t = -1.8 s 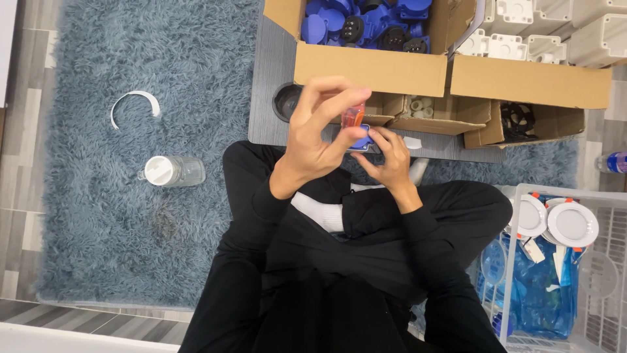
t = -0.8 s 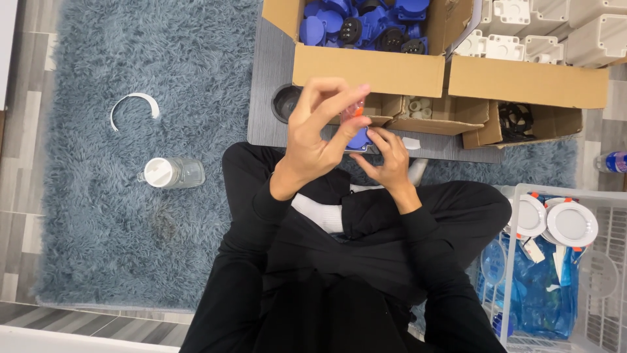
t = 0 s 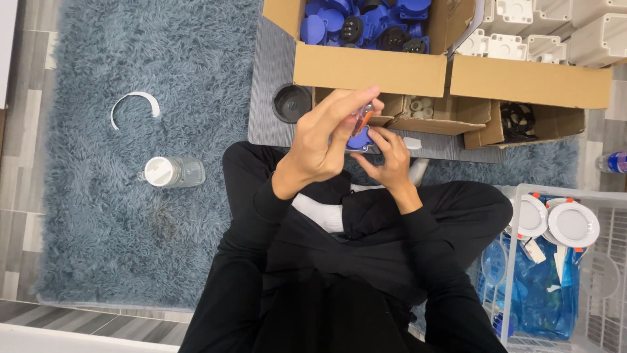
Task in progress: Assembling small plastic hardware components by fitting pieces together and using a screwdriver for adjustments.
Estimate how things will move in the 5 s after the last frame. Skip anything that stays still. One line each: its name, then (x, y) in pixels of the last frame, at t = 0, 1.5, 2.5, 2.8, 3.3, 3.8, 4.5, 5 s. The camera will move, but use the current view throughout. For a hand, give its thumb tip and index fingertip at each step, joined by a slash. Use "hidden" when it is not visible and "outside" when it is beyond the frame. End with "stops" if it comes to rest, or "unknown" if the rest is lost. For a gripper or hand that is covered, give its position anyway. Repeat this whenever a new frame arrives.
left hand: (356, 118)/(379, 88) (366, 120)/(387, 88) (363, 122)/(389, 94) (370, 125)/(383, 92) (355, 119)/(382, 95) (355, 118)/(380, 91) (363, 127)/(380, 92) (371, 123)/(374, 87)

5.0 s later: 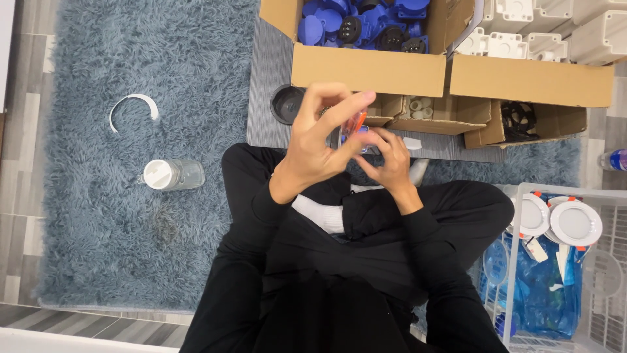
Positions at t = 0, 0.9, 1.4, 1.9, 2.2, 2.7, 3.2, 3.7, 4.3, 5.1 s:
orange-handled screwdriver: (356, 122) (354, 128) (264, 109) (292, 106) (294, 104) (290, 122) (277, 170) (296, 174) (296, 172) (290, 173)
left hand: (370, 126)/(372, 90) (370, 139)/(368, 95) (296, 120)/(228, 97) (310, 114)/(276, 108) (310, 112)/(277, 107) (308, 132)/(259, 136) (282, 187)/(209, 176) (302, 184)/(239, 159) (297, 180)/(238, 154) (288, 179)/(232, 155)
right hand: (353, 152)/(369, 131) (354, 153)/(368, 131) (355, 155)/(369, 134) (352, 158)/(367, 139) (351, 158)/(366, 140) (351, 154)/(367, 130) (367, 150)/(379, 130) (363, 167)/(365, 156) (379, 167)/(380, 160) (378, 168)/(378, 162)

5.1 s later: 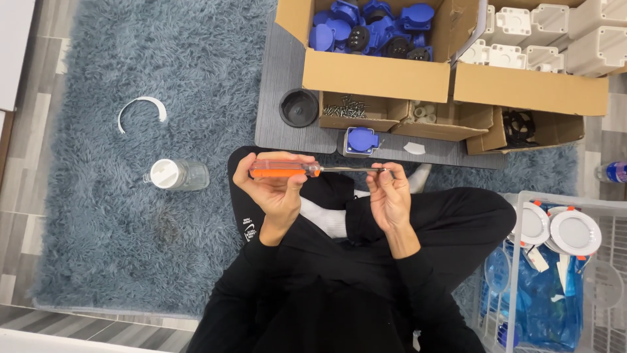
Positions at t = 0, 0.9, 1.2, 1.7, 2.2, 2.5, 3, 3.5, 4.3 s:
orange-handled screwdriver: (306, 170) (272, 145) (282, 136) (320, 113) (358, 101) (364, 100) (356, 101) stops
left hand: (303, 175)/(250, 150) (275, 150)/(207, 130) (290, 139)/(226, 114) (342, 128)/(307, 89) (384, 111)/(369, 79) (362, 86)/(382, 68) (351, 87)/(369, 66) (346, 86)/(364, 65) (356, 93)/(365, 64)
right hand: (386, 171)/(387, 166) (345, 151)/(346, 148) (351, 157)/(353, 158) stops

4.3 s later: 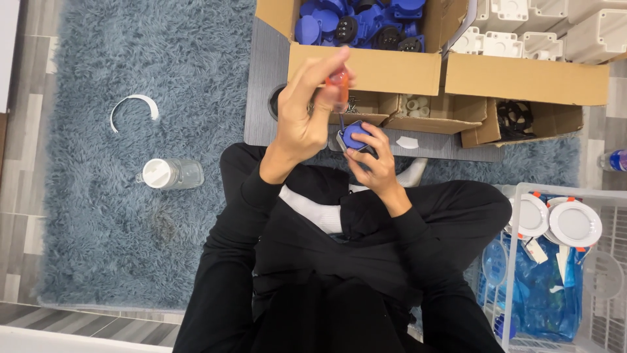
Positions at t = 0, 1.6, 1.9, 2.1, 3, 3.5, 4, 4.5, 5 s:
orange-handled screwdriver: (339, 90) (344, 82) (345, 86) (344, 86) (339, 89) (334, 95) (338, 101) (339, 102) (352, 93)
left hand: (339, 86)/(345, 55) (366, 83)/(353, 47) (369, 86)/(353, 51) (369, 89)/(353, 52) (360, 91)/(342, 57) (357, 97)/(338, 64) (362, 106)/(343, 73) (363, 108)/(344, 76) (348, 91)/(359, 63)

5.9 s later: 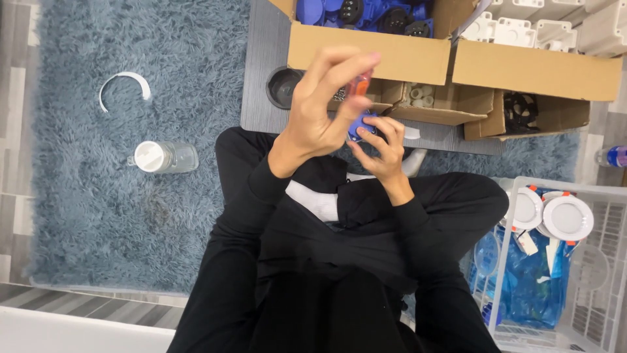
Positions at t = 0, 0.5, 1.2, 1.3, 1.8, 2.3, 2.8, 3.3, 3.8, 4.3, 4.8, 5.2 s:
orange-handled screwdriver: (360, 88) (357, 84) (357, 88) (352, 85) (347, 92) (338, 86) (321, 45) (340, 62) (363, 102) (385, 228) (317, 142) (336, 144)
white socket box with blue cover: (361, 126) (361, 127) (361, 126) (362, 128) (363, 133) (366, 139) (358, 134) (366, 131) (361, 132) (365, 127) (365, 145) (356, 182)
left hand: (371, 95)/(376, 62) (377, 94)/(375, 55) (361, 80)/(379, 58) (371, 90)/(376, 60) (378, 107)/(375, 70) (365, 113)/(369, 78) (354, 111)/(355, 94) (349, 109)/(348, 86) (349, 119)/(349, 81) (370, 216)/(396, 219) (347, 154)/(351, 144) (330, 160)/(352, 163)
right hand: (351, 141)/(358, 131) (350, 140)/(357, 131) (351, 140)/(359, 131) (351, 140)/(359, 131) (353, 142)/(360, 135) (356, 148)/(363, 141) (356, 155)/(369, 140) (348, 150)/(357, 142) (352, 144)/(358, 134) (352, 139)/(372, 119) (354, 155)/(382, 129) (349, 199)/(368, 166)

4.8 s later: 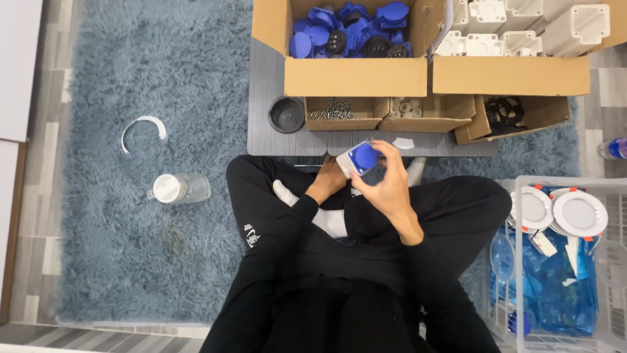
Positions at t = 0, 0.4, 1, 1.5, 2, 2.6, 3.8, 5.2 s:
orange-handled screwdriver: (318, 165) (333, 163) stops
white socket box with blue cover: (359, 160) (357, 197) (358, 201) (358, 200) (356, 203) (356, 207) (361, 202) (354, 207)
left hand: (348, 174)/(351, 165) (331, 179)/(352, 181) (356, 219)/(355, 185) (357, 221)/(354, 183) (346, 204)/(353, 187) (355, 226)/(357, 192) (355, 220)/(348, 179) (345, 204)/(352, 185)
right hand: (351, 171)/(373, 145) (351, 213)/(366, 181) (365, 206)/(365, 185) (368, 208)/(367, 182) (355, 220)/(361, 196) (365, 210)/(363, 188) (362, 213)/(368, 187) (356, 224)/(359, 201)

